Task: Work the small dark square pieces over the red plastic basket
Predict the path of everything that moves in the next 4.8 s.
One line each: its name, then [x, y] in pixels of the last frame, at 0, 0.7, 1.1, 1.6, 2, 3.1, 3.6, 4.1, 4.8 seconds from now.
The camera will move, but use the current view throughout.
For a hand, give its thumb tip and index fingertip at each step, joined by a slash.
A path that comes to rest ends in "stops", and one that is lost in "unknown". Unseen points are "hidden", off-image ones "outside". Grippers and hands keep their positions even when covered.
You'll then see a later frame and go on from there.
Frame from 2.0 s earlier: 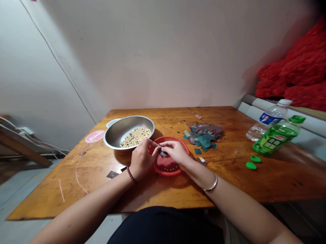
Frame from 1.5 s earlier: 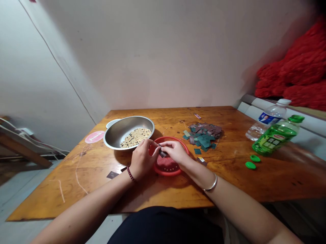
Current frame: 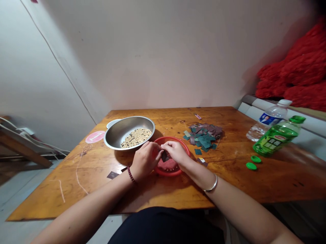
small dark square pieces: [165, 155] [164, 155] [164, 154] [163, 154] [163, 154] [161, 149] [161, 150] [162, 145] [162, 142]
right hand: [161, 146]/[161, 150] [161, 144]/[162, 148] [162, 144]/[162, 148] [161, 145]/[161, 147] [161, 145]/[161, 147] [161, 144]/[162, 146] [161, 145]/[162, 146] [163, 141]/[163, 143] [166, 139]/[166, 139]

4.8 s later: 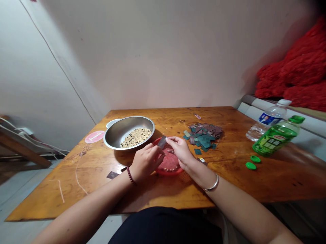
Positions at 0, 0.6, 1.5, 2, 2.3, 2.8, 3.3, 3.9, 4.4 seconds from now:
small dark square pieces: [162, 142] [161, 141] [160, 144] [161, 146] [160, 146] [162, 147] stops
left hand: [163, 155]/[161, 155] [157, 149]/[155, 147] stops
right hand: [166, 138]/[166, 139] [159, 147]/[160, 145] [160, 147]/[159, 146] [159, 151]/[157, 147] [159, 151]/[158, 148] [159, 152]/[158, 149] [159, 153]/[158, 150] [160, 148]/[158, 149] [159, 148]/[158, 149]

